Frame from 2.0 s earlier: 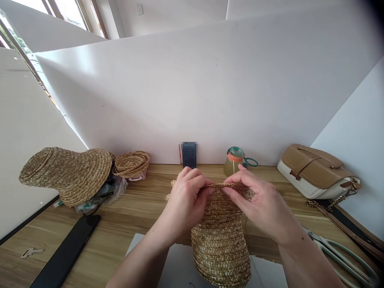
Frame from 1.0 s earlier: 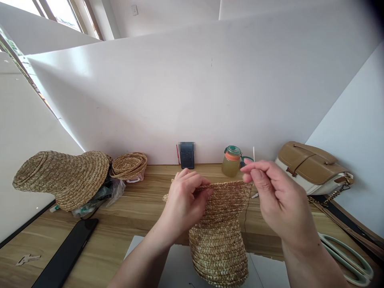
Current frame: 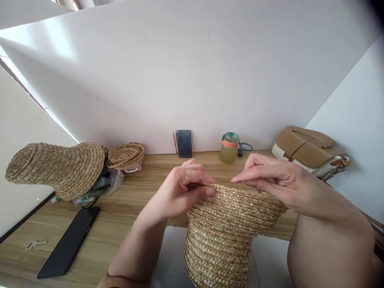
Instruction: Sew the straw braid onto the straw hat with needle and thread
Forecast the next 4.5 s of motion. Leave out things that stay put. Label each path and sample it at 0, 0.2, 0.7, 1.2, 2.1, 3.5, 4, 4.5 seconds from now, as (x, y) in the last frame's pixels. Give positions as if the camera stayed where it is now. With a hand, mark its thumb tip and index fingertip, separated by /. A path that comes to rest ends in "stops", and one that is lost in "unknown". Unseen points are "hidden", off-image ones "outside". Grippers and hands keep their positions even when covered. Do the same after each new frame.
unfinished woven straw hat with loose braid end: (223, 230) (224, 230) (224, 232) (222, 235) (217, 244) (212, 207) (207, 185) (207, 185)
left hand: (216, 190)/(219, 194) (217, 189)/(220, 192) (219, 191)/(226, 194) (220, 198)/(229, 200) (220, 204)/(229, 209) (204, 170)/(209, 172) (196, 159)/(200, 160) (195, 159)/(199, 158)
right hand: (246, 182)/(231, 183) (242, 186)/(226, 187) (242, 188)/(225, 190) (243, 190)/(227, 193) (240, 200)/(229, 208) (219, 173)/(209, 172) unknown

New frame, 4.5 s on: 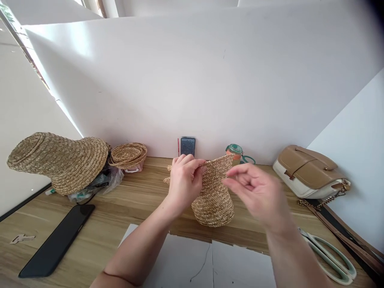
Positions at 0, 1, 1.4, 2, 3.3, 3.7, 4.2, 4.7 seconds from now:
unfinished woven straw hat with loose braid end: (212, 193) (209, 190) (206, 187) (210, 192) (217, 202) (217, 202) (217, 202) (220, 206)
left hand: (203, 166)/(207, 165) (200, 163)/(203, 163) (197, 162)/(201, 161) (200, 165)/(204, 164) (209, 172)/(211, 174) (209, 171)/(211, 174) (210, 172)/(210, 175) (212, 177)/(215, 180)

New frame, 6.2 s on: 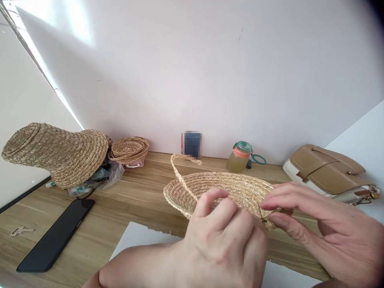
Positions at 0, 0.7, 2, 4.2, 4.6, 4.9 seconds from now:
unfinished woven straw hat with loose braid end: (231, 194) (225, 208) (221, 224) (212, 243) stops
sewing needle with thread: (260, 212) hidden hidden hidden (245, 208) (263, 189)
left hand: (252, 233)/(256, 233) (236, 245)/(236, 254) (227, 259)/(243, 266) (209, 221)/(231, 222) (212, 222)/(232, 222) (214, 224)/(232, 226)
right hand: (272, 221)/(267, 215) (252, 235)/(260, 252) (242, 253)/(252, 267) unknown

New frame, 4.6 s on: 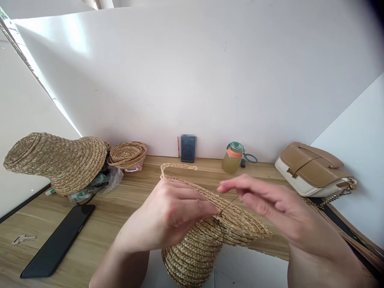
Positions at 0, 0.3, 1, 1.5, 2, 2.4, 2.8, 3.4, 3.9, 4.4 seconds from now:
unfinished woven straw hat with loose braid end: (204, 232) (204, 233) (204, 234) (204, 234) (204, 234) (204, 234) (205, 234) (204, 234) (203, 232) (221, 241)
sewing needle with thread: (232, 202) (247, 184) (276, 151) hidden hidden hidden (263, 160) (274, 151) (261, 154) (264, 160)
left hand: (204, 215)/(220, 214) (205, 216)/(220, 217) (203, 215)/(220, 214) (205, 215)/(221, 215) (206, 217)/(222, 219) (205, 216)/(222, 216) (204, 216)/(222, 217) (203, 216)/(222, 216) (200, 210)/(219, 210) (219, 207)/(229, 209)
right hand: (243, 197)/(226, 188) (228, 217)/(222, 222) (281, 159)/(286, 161) (259, 166)/(252, 157) (227, 215)/(218, 221) (246, 186)/(249, 198) (274, 164)/(273, 171) (287, 158)/(290, 163) (271, 155)/(269, 160) (287, 169)/(269, 168)

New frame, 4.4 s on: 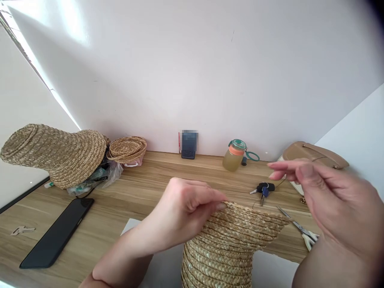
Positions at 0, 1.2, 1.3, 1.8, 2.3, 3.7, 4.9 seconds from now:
unfinished woven straw hat with loose braid end: (222, 240) (220, 244) (220, 245) (223, 240) (223, 240) (220, 235) (218, 226)
sewing needle with thread: (269, 158) (236, 187) stops
left hand: (220, 206)/(231, 208) (216, 206)/(232, 209) (216, 208)/(232, 209) (219, 205)/(234, 206) (219, 205)/(234, 207) (209, 204)/(227, 205) unknown
right hand: (294, 167)/(274, 165) (240, 209)/(231, 209) (240, 208)/(232, 210) (242, 205)/(237, 212) (243, 208)/(239, 215) stops

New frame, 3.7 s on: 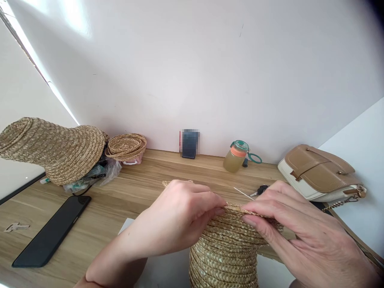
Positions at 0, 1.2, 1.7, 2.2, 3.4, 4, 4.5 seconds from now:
unfinished woven straw hat with loose braid end: (224, 244) (222, 234) (223, 235) (227, 244) (220, 226) stops
right hand: (250, 216)/(247, 221) (252, 218)/(248, 223) (253, 217)/(247, 222) (257, 220)/(251, 228) (247, 210)/(242, 211) stops

